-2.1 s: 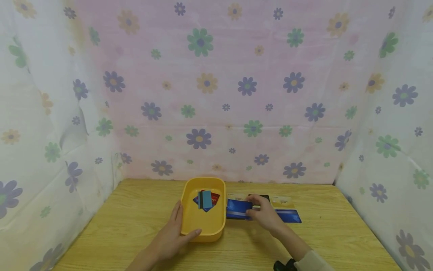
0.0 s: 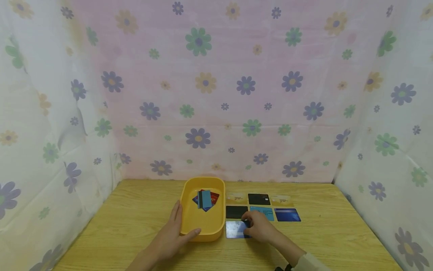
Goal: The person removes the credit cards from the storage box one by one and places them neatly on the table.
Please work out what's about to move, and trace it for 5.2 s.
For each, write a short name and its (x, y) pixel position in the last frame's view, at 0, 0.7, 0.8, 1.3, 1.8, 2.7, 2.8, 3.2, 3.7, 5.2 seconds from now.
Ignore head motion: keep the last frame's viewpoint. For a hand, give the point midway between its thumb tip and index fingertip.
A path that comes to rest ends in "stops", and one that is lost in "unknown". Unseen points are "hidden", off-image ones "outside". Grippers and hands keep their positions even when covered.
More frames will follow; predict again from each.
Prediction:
right hand: (238, 227) (239, 229) (239, 229) (237, 224) (226, 212) (195, 203) (194, 200) (197, 196) (200, 196) (201, 200)

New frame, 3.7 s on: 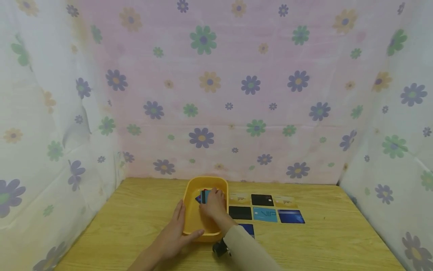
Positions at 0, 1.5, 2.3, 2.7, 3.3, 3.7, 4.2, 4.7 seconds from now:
light blue card with black stripe: (206, 198) (201, 198) (201, 196) (199, 195) (203, 197) (209, 201) (216, 202) (224, 201)
right hand: (203, 196) (204, 200) (201, 193) (202, 191) (206, 192) (211, 195) (218, 196) (226, 196)

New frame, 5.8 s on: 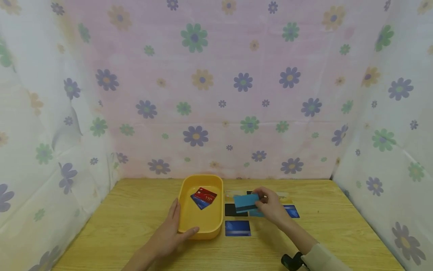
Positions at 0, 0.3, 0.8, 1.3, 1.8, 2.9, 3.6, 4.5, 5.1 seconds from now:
light blue card with black stripe: (247, 202) (256, 208) (266, 222) (264, 226) stops
right hand: (249, 198) (258, 204) (267, 217) (264, 222) (263, 223) (264, 225) (265, 226) (261, 219) (235, 207)

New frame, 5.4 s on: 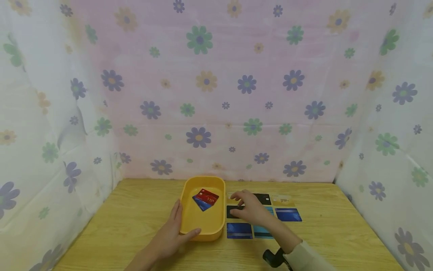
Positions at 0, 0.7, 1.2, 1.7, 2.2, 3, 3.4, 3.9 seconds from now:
right hand: (225, 205) (201, 206) (195, 200) (201, 196) (202, 200) (201, 199) (200, 202) (199, 202)

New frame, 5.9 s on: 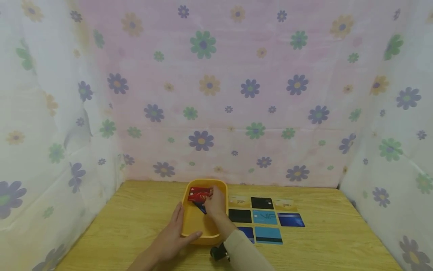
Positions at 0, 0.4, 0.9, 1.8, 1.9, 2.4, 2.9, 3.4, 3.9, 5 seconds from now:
red VIP card: (200, 195) (201, 193) (205, 194) (220, 199) (221, 199) (230, 204) (243, 207) (259, 212) (275, 216) (297, 235)
right hand: (204, 192) (203, 191) (207, 191) (223, 195) (225, 196) (233, 200) (247, 202) (263, 208) (280, 212) (297, 231)

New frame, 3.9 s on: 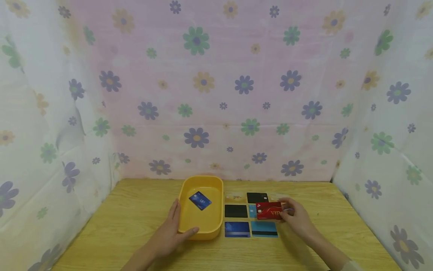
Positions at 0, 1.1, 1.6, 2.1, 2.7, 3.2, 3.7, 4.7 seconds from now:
red VIP card: (270, 211) (292, 229) stops
right hand: (275, 207) (292, 224) (291, 226) (292, 226) (279, 215) (258, 214) (235, 208) (201, 206)

